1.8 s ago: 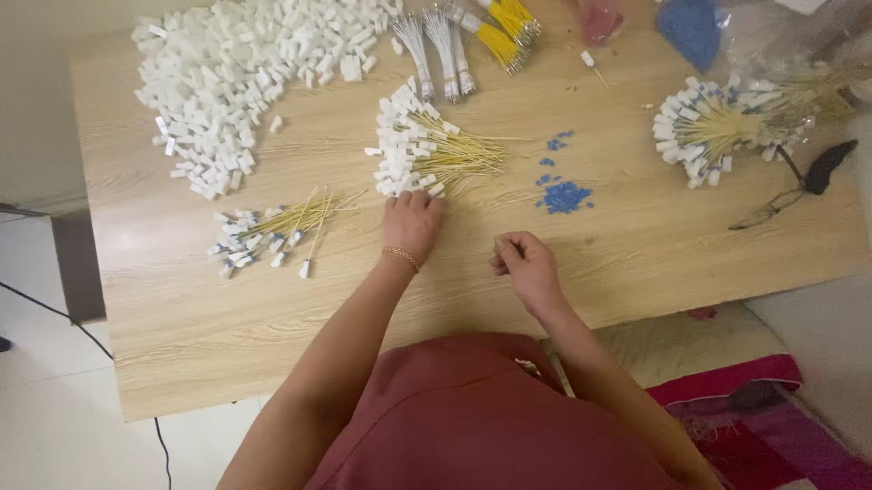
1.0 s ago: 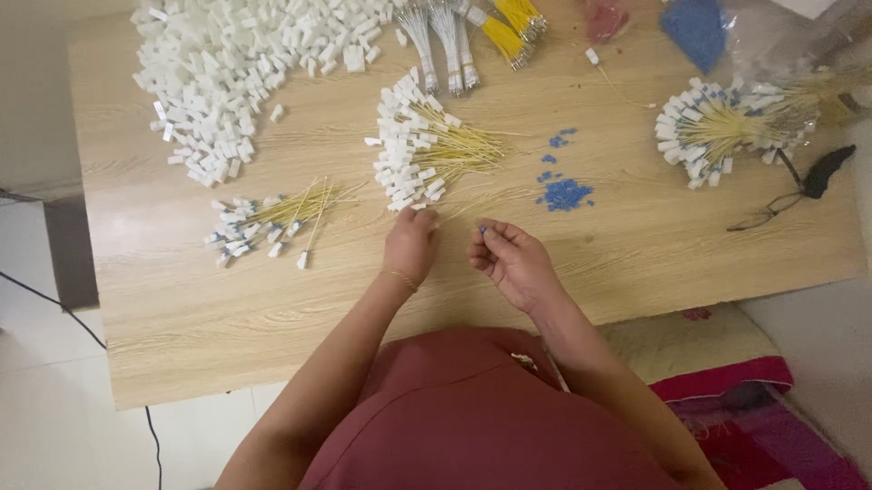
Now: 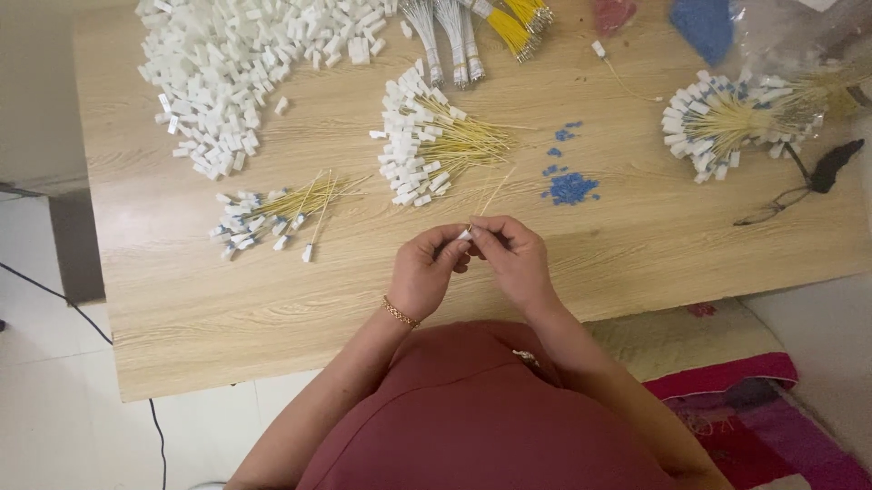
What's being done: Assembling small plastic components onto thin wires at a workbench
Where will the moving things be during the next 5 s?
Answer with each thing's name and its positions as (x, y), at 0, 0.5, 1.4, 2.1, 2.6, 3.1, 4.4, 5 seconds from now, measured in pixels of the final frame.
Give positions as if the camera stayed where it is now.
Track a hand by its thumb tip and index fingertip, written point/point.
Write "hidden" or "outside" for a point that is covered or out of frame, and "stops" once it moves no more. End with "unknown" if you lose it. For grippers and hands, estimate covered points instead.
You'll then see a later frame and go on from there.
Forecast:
yellow wire with white connector: (466, 234) (466, 232) (467, 228) (462, 228) (435, 259) (433, 271) stops
left hand: (463, 242)/(468, 231) (463, 239)/(468, 227) (465, 234)/(469, 225) (459, 232)/(465, 225) (442, 259)/(440, 254) (424, 213)/(420, 211) (457, 235)/(458, 220) (453, 232)/(452, 223)
right hand: (470, 230)/(470, 223) (476, 234)/(470, 221) (476, 239)/(470, 222) (473, 244)/(466, 220) (502, 231)/(502, 225) (538, 198)/(545, 201) (466, 227)/(466, 220) (464, 244)/(463, 218)

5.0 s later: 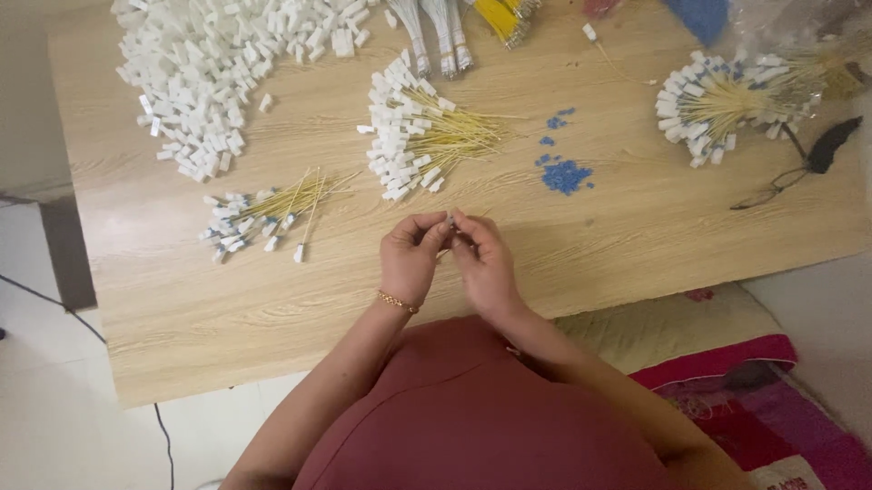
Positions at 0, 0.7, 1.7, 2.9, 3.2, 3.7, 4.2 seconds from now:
yellow wire with white connector: (450, 222) (420, 263) stops
yellow wire with white connector: hidden hidden (449, 226) (435, 225) (423, 253) stops
left hand: (444, 227)/(443, 217) (432, 206)/(426, 189) (447, 233)/(449, 220) (438, 227)/(440, 220) (420, 225)/(417, 215) (436, 185)/(433, 173) (431, 185)/(430, 174)
right hand: (455, 239)/(453, 213) (535, 166)/(543, 162) (459, 218)/(461, 212) (458, 231)/(455, 220) (548, 191)/(555, 188) (541, 197)/(542, 195) (538, 195)/(541, 186)

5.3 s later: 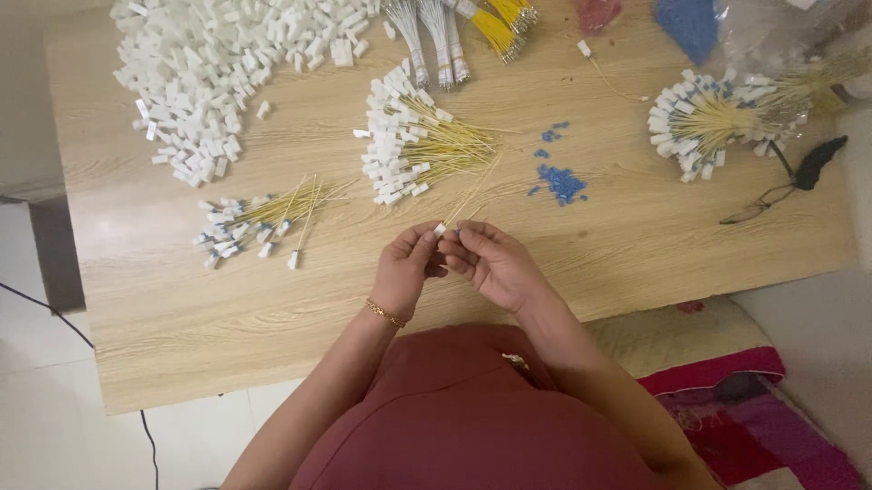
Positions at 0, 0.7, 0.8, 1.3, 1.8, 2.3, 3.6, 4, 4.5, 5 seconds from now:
yellow wire with white connector: (441, 229) (447, 231) (448, 232) (450, 229) (449, 234) (416, 249) stops
yellow wire with white connector: hidden hidden hidden hidden hidden hidden (440, 242) (465, 227) (462, 250) (457, 251)
small blue plastic clip: hidden hidden hidden hidden hidden hidden hidden (499, 232) (471, 244) hidden
left hand: (429, 234)/(440, 227) (445, 239)/(450, 227) (447, 238)/(453, 226) (447, 235)/(453, 225) (447, 238)/(448, 230) (413, 214)/(412, 202) (439, 245)/(441, 235) (468, 233)/(467, 218) (463, 258)/(463, 242) (458, 257)/(460, 242)
right hand: (464, 234)/(460, 225) (457, 229)/(455, 223) (456, 229)/(454, 222) (457, 230)/(450, 218) (453, 246)/(450, 228) (531, 201)/(534, 197) (526, 215)/(526, 216) (506, 236)/(501, 226) (479, 245)/(477, 240) (469, 246)/(467, 240)

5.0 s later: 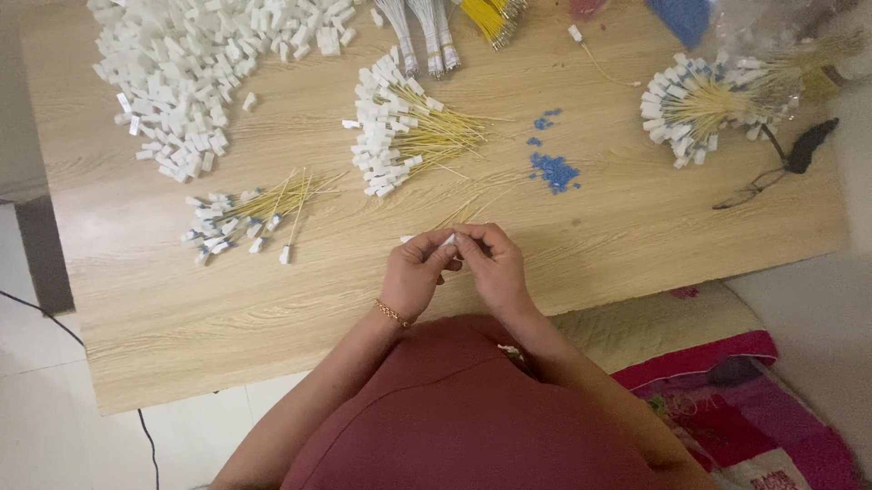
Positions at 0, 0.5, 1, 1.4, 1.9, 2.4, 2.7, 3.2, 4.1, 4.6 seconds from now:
yellow wire with white connector: (450, 241) (446, 235) (431, 240) (420, 244) stops
yellow wire with white connector: hidden hidden hidden hidden (381, 196) (430, 209) (439, 216) (447, 216) (439, 223) (433, 248)
left hand: (450, 247)/(452, 232) (445, 240)/(449, 228) (422, 241)/(419, 224) (404, 184)/(403, 174) (403, 188)/(398, 182) (433, 215)/(432, 204) (442, 226)/(440, 215) (454, 224)/(453, 211) (443, 231)/(442, 221) (392, 226)/(382, 209)
right hand: (461, 236)/(459, 230) (455, 245)/(448, 225) (520, 206)/(521, 196) (536, 188)/(541, 180) (531, 180)/(531, 184) (439, 207)/(443, 201) (442, 212)/(445, 208) (453, 215)/(450, 209) (463, 234)/(462, 220) (580, 197)/(591, 192)

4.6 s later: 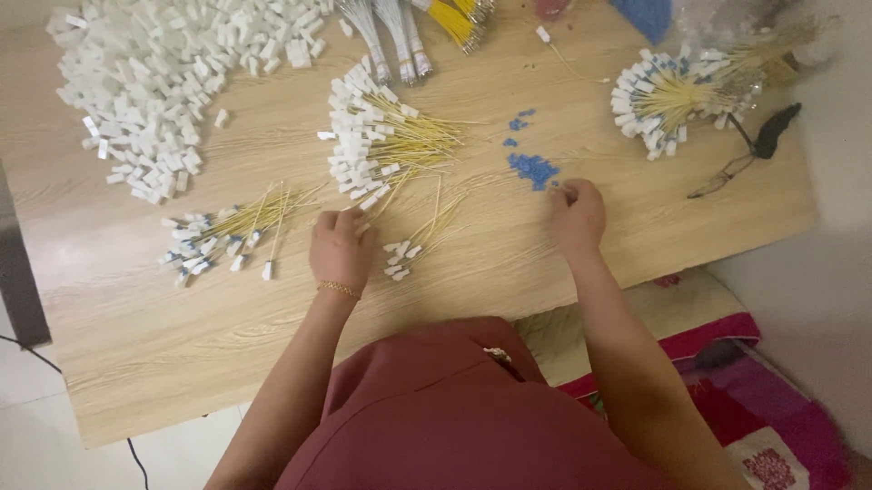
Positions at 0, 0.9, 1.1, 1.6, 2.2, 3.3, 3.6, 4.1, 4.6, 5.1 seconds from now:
yellow wire with white connector: (361, 229) (402, 226) (403, 226) (413, 230) (419, 233) (415, 238) (416, 233) (417, 231) (427, 235) (426, 230)
small blue plastic clip: (555, 184) (452, 214) (419, 223) (421, 228) hidden hidden hidden (429, 224) hidden hidden
left hand: (370, 233)/(358, 216) (406, 230)/(405, 222) (402, 231)/(406, 220) (411, 236)/(414, 227) (418, 239)/(421, 228) (412, 237)/(420, 230) (412, 238)/(418, 228) (414, 237)/(416, 226) (425, 243)/(428, 228) (422, 235)/(429, 223)
right hand: (555, 192)/(565, 186) (427, 229)/(426, 221) (425, 223)/(420, 216) (427, 229)/(429, 221) (426, 229)/(422, 223) (414, 248)/(412, 231) (428, 229)/(428, 226) (434, 229)/(433, 217) (434, 231)/(433, 223) (432, 239)/(426, 224)

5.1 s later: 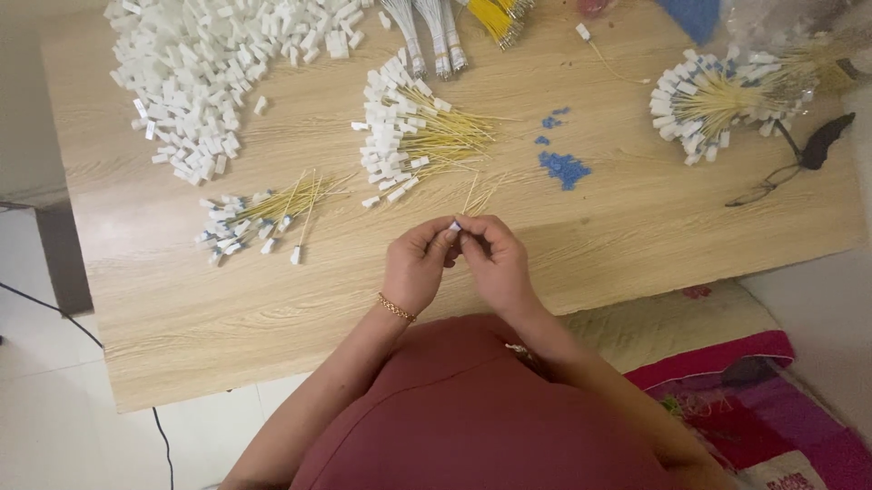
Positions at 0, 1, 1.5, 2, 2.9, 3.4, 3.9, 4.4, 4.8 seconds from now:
yellow wire with white connector: (455, 226) (455, 261) stops
yellow wire with white connector: hidden hidden (394, 191) (401, 214) (445, 235) (445, 229) (423, 248) (449, 258) (449, 258)
left hand: (452, 231)/(458, 220) (400, 205)/(396, 192) (393, 196)/(402, 191) (386, 209)/(404, 206) (446, 241)/(453, 223) (440, 236)/(448, 221) (436, 246)/(435, 230) (421, 175)/(423, 177) (424, 176)/(426, 171)
right hand: (462, 236)/(456, 220) (571, 206)/(578, 195) (567, 203)/(569, 199) (557, 192)/(563, 187) (459, 225)/(457, 220) (462, 233)/(449, 219) (521, 221)/(521, 210) (572, 203)/(579, 202) (566, 202)/(570, 203)

